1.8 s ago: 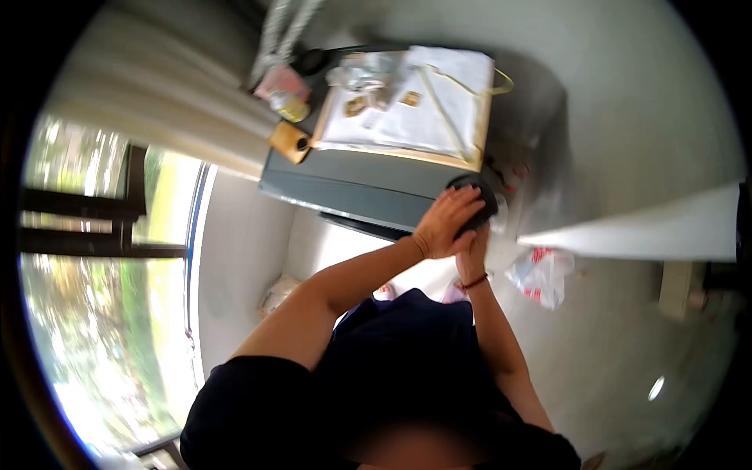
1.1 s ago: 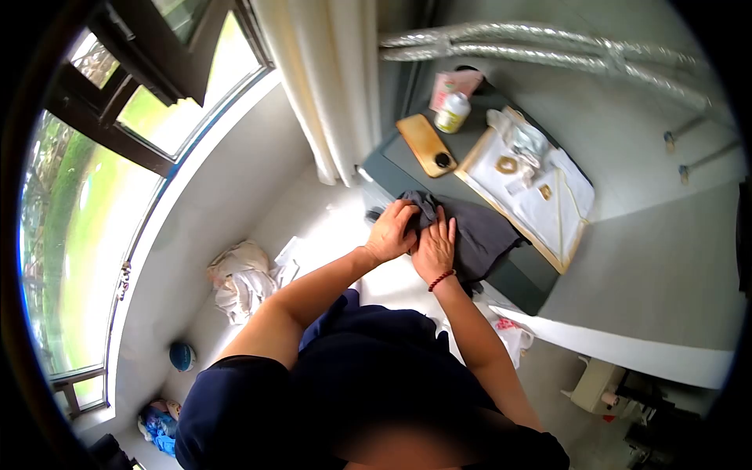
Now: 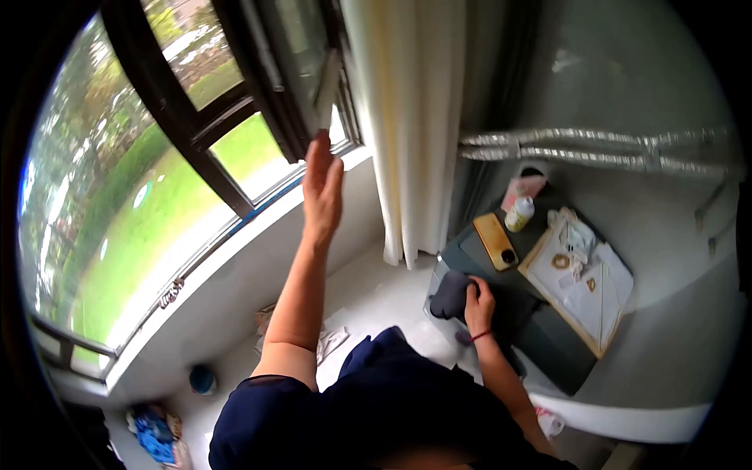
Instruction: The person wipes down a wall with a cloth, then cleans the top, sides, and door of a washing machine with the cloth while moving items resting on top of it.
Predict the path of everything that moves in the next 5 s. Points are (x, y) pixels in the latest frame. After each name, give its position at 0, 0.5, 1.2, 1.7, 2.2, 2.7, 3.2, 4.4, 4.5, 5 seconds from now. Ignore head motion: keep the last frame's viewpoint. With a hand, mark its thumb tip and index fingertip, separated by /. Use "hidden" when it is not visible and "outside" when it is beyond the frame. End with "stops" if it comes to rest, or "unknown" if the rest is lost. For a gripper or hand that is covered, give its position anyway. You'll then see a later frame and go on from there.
gray and yellow cleaning cloth: (456, 297) (441, 272) (433, 216) (473, 216) (501, 189) (496, 193) (478, 219) (479, 224) (486, 216) (453, 251)
dark-framed window sash: (294, 65) (286, 86) (286, 86) hidden hidden hidden hidden hidden hidden hidden
left hand: (337, 162)/(319, 135) (323, 182)/(323, 170) (438, 213)/(445, 211) (475, 219)/(482, 217) (505, 190)/(511, 191) (501, 198)/(508, 196) (480, 228)/(488, 222) (487, 224)/(492, 224) (492, 220)/(496, 222) (449, 264)/(456, 262)
right hand: (470, 285)/(470, 278) (454, 261)/(448, 254) (442, 224)/(437, 212) (448, 240)/(455, 228) (449, 244)/(455, 233) (447, 242)/(452, 233) (438, 240)/(448, 239) (435, 250)/(443, 251) (434, 251)/(443, 251) (437, 244)/(447, 247)

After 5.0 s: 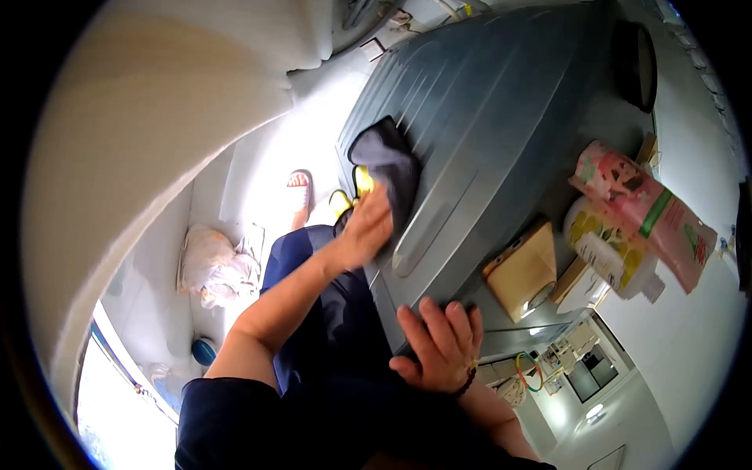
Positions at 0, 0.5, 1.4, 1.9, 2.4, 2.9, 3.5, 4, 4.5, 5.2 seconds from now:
gray and yellow cleaning cloth: (382, 168) (361, 232) (373, 268) (382, 234) (434, 151) (447, 44) (452, 75) (409, 213) (383, 217) (402, 235)
left hand: (386, 221)/(396, 199) (367, 268)/(381, 237) (386, 309)/(398, 277) (379, 287)/(406, 243) (400, 204)/(426, 183) (451, 61)/(454, 59) (443, 121)/(441, 112) (389, 238)/(396, 237) (374, 243)/(384, 246) (386, 249)/(395, 253)
right hand: (389, 364)/(403, 314) (391, 367)/(405, 324) (351, 380)/(345, 365) (329, 338)/(329, 315) (312, 235)/(326, 204) (316, 183)/(341, 163) (337, 176)/(346, 157) (302, 276)/(308, 249) (298, 302)/(308, 277) (302, 314)/(320, 289)

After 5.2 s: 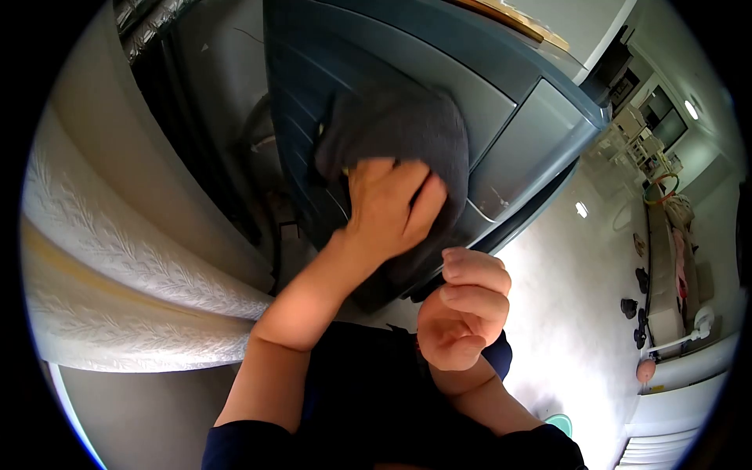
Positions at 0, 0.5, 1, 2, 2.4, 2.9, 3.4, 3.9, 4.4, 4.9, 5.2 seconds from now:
gray and yellow cleaning cloth: (397, 143) (373, 181) (390, 206) (406, 194) (401, 212) (393, 251) (401, 243) (402, 236) (426, 230) (431, 222) (480, 138)
left hand: (420, 181)/(427, 168) (402, 207)/(407, 189) (423, 249)/(427, 223) (434, 239)/(448, 218) (430, 247)/(445, 228) (426, 265)/(433, 261) (423, 249)/(424, 231) (421, 240)/(425, 225) (459, 239)/(461, 226) (463, 233)/(465, 219) (532, 187)/(533, 152)
right hand: (476, 353)/(441, 294) (476, 239)/(498, 203) (447, 247)/(473, 211) (518, 293)/(514, 218) (514, 289)/(510, 214) (515, 287)/(513, 212) (521, 280)/(514, 212) (506, 273)/(509, 211) (515, 279)/(510, 212) (485, 251)/(507, 221) (490, 248)/(518, 213)

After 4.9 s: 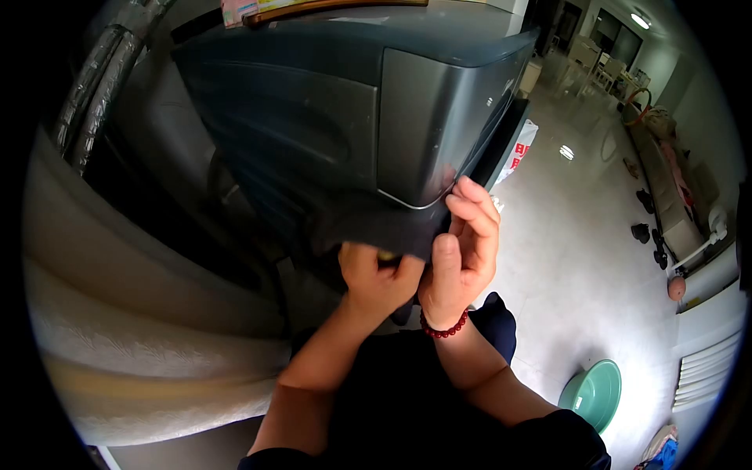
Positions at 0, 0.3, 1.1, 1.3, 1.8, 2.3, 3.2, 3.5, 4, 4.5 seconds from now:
gray and yellow cleaning cloth: (376, 229) (375, 135) (355, 188) (349, 164) (327, 160) (357, 249) (371, 250) (362, 238) (310, 183) (336, 221)
left hand: (414, 229)/(408, 216) (454, 163)/(438, 126) (412, 218)/(364, 168) (396, 190)/(367, 145) (365, 190)/(350, 155) (335, 272)/(331, 280) (349, 229)/(339, 206) (372, 267)/(353, 250) (315, 181)/(278, 143) (364, 225)/(321, 186)
right hand: (440, 240)/(452, 203) (441, 238)/(461, 192) (405, 235)/(419, 188) (395, 243)/(404, 216) (386, 269)/(398, 232) (384, 259)/(389, 247) (394, 261)/(392, 255) (372, 259)/(372, 228) (311, 260)/(291, 217) (351, 296)/(349, 250)

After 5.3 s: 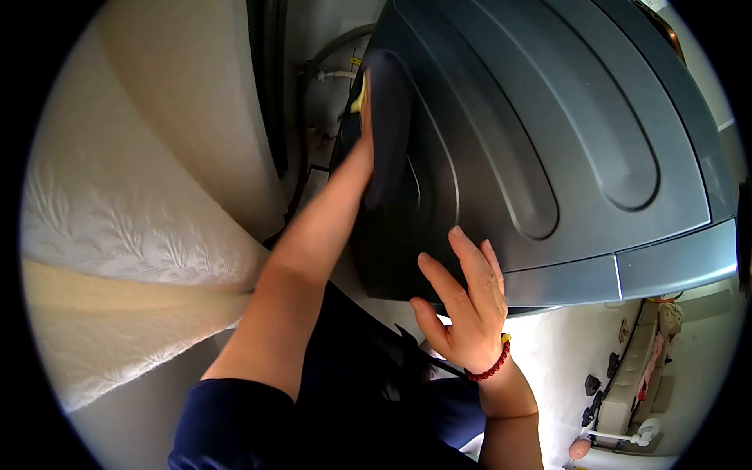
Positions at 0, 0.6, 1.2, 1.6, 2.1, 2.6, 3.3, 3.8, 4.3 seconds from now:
gray and yellow cleaning cloth: (385, 123) (356, 137) (431, 198) (480, 252) (543, 272) (546, 304) (601, 291) (639, 294) (665, 281)
left hand: (403, 74)/(387, 50) (382, 91)/(380, 81) (449, 170)/(441, 147) (504, 285)/(493, 220) (544, 323)/(544, 241) (547, 322)/(553, 244) (556, 312)/(591, 272) (591, 328)/(621, 311) (617, 319)/(637, 311)
right hand: (421, 298)/(427, 258) (429, 298)/(416, 295) (432, 293)/(428, 285) (451, 345)/(455, 318) (526, 401)/(554, 378) (496, 354)/(526, 336) (590, 305)/(639, 280) (650, 268)/(684, 265) (672, 256)/(702, 256)

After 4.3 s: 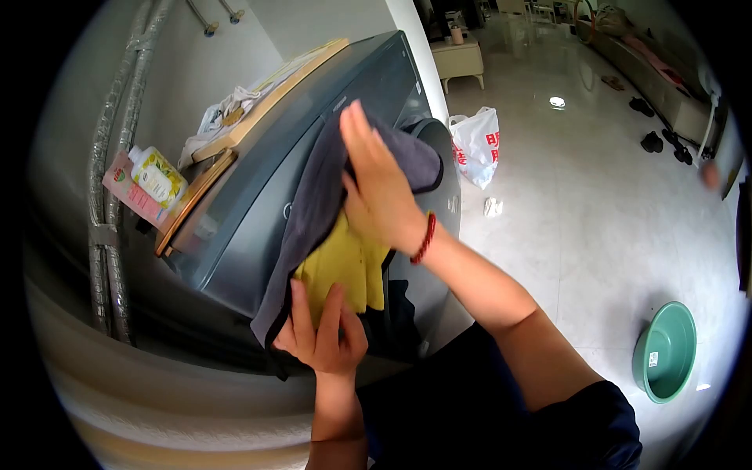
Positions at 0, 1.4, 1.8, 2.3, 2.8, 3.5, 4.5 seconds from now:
gray and yellow cleaning cloth: (335, 223) (397, 175) (400, 158) (459, 209) (423, 201) (449, 181) (425, 208)
left hand: (333, 308)/(332, 286) (427, 233)/(421, 208) (415, 237)/(416, 210) (424, 235)/(416, 216) (424, 235)/(416, 212) (419, 237)/(416, 211) (418, 230)/(416, 207)
right hand: (343, 177)/(350, 113) (428, 111)/(424, 116) (434, 111)/(426, 114) (447, 208)/(448, 186) (414, 202)/(416, 163) (427, 167)/(428, 149) (424, 184)/(431, 155)

